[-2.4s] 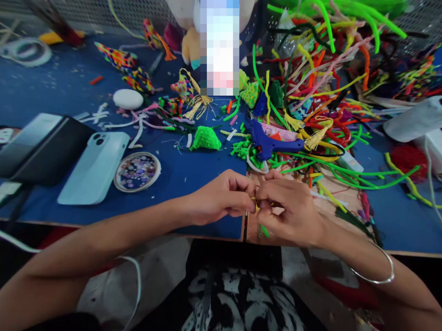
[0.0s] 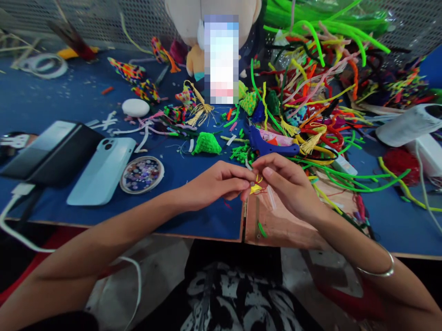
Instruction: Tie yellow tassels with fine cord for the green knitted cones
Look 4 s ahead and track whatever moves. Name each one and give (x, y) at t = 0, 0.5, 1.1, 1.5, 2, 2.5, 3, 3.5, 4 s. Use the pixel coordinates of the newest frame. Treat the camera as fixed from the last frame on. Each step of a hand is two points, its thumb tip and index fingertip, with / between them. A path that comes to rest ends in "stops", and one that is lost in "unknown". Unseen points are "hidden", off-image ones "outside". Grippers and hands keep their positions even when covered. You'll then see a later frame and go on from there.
yellow tassel with loop: (256, 188) (263, 192) (259, 168) (260, 165) (258, 175) (264, 193) (268, 204) (272, 213) (270, 215)
left hand: (251, 185)/(263, 187) (245, 174)/(255, 184) (250, 165)/(249, 167) (255, 164)/(252, 171) (255, 172)/(247, 180) (259, 193)/(240, 196) (266, 210)/(230, 199) (275, 224)/(230, 209) (269, 229)/(231, 213)
right hand: (262, 170)/(253, 167) (259, 172)/(254, 173) (269, 170)/(261, 168) (270, 167)/(264, 165) (262, 174)/(260, 176) (254, 193)/(257, 196) (258, 200)/(267, 210) (258, 214)/(270, 221) (260, 217)/(273, 226)

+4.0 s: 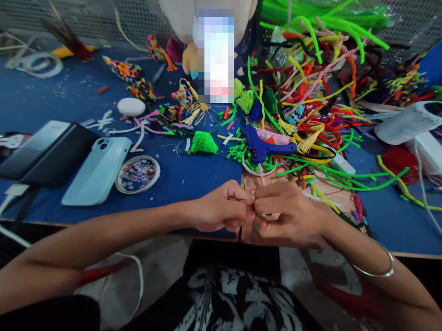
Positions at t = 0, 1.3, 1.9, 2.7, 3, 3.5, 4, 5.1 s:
yellow tassel with loop: (264, 214) (282, 190) (284, 181) (268, 185) (267, 188) (249, 192) stops
fine red cord: hidden (227, 211) (230, 187) (233, 160) (233, 161) (238, 171) (231, 175) (238, 174)
left hand: (263, 229)/(226, 213) (233, 191)/(203, 181) (241, 167)/(216, 178) (242, 165)/(215, 172) (242, 164)/(215, 174) (253, 175)/(217, 181) (245, 174)/(217, 188) (248, 178)/(219, 185)
right hand: (255, 217)/(268, 225) (268, 193)/(270, 197) (271, 181)/(271, 186) (255, 186)/(260, 186) (253, 190)/(257, 185) (254, 183)/(250, 185) (253, 182)/(248, 182) (256, 187)/(256, 191)

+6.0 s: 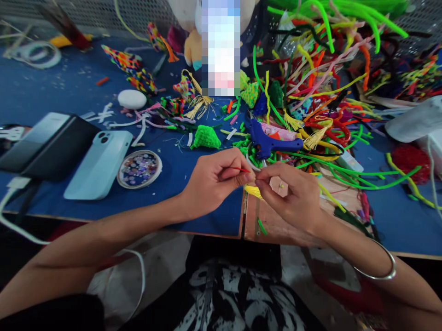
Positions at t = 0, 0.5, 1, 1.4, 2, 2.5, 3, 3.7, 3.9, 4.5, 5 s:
yellow tassel with loop: (253, 190) (252, 191) (257, 191) (257, 195) (258, 200) (260, 204) (260, 213) (247, 232) (250, 228) (252, 223) (253, 223)
fine red cord: (243, 170) (244, 171) (240, 165) (250, 174) (244, 190) (232, 190) (231, 190) (227, 209) (230, 209) (237, 211) (237, 213)
left hand: (252, 173)/(222, 183) (255, 174)/(222, 183) (256, 172)/(218, 176) (256, 180)/(237, 187) (239, 192)/(232, 202) (212, 188)/(213, 191) (202, 184)/(201, 187) (217, 195)/(215, 200) (218, 189)/(215, 196) (224, 191)/(222, 193) (224, 190)/(227, 190)
right hand: (261, 179)/(258, 184) (263, 183)/(263, 191) (272, 174)/(268, 185) (258, 182)/(257, 152) (253, 191)/(252, 194) (259, 191)/(258, 200) (258, 192)/(258, 198) (217, 199)/(220, 197) (221, 193)/(227, 199) (226, 190)/(231, 195) (226, 193)/(229, 197)

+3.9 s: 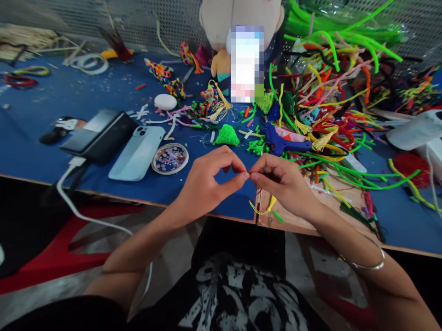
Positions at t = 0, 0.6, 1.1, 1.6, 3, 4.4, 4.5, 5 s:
yellow tassel with loop: (271, 203) (271, 201) (272, 202) (271, 202) (270, 206) (275, 190) stops
fine red cord: (255, 188) (260, 191) (259, 192) (259, 193) (259, 193) (238, 197) (238, 199) (250, 193)
left hand: (245, 172)/(243, 177) (250, 174)/(248, 176) (250, 173)/(252, 174) (249, 173)/(250, 178) (255, 177)/(255, 176) (238, 193)/(237, 197) (238, 195)/(238, 199) (252, 187)/(250, 192)
right hand: (249, 174)/(253, 179) (252, 172)/(255, 178) (253, 174)/(254, 179) (250, 177)/(252, 181) (258, 175)/(257, 181) (246, 207)/(241, 198) (246, 209)/(242, 202) (261, 196)/(259, 200)

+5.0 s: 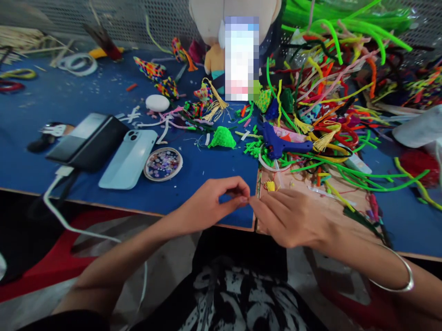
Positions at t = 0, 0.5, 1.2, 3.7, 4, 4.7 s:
fine red cord: (249, 199) (285, 186) stops
blue hot glue gun: (284, 142) (288, 139) (302, 141) (298, 139) stops
left hand: (249, 195)/(248, 200) (259, 150)/(260, 142) (262, 157)/(261, 146) unknown
right hand: (258, 207)/(257, 209) (278, 159)/(272, 159) (289, 155)/(291, 160) (289, 149)/(288, 150) stops

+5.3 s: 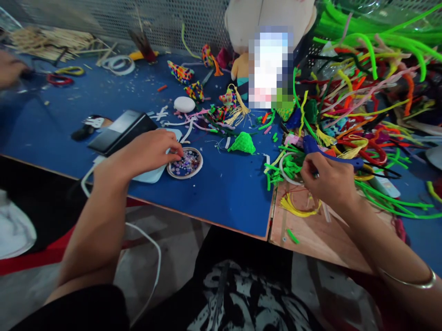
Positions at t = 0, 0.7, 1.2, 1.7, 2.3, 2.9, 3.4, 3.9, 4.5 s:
tiny bead: hidden hidden hidden hidden hidden hidden (196, 158) (212, 173) hidden
left hand: (188, 157)/(180, 156) (190, 167)/(191, 167) (192, 162)/(190, 165) (193, 166)/(191, 168) (187, 156)/(195, 155) (190, 158)/(192, 156) (199, 157)/(198, 157) (221, 173)/(214, 177) (248, 170)/(242, 178)

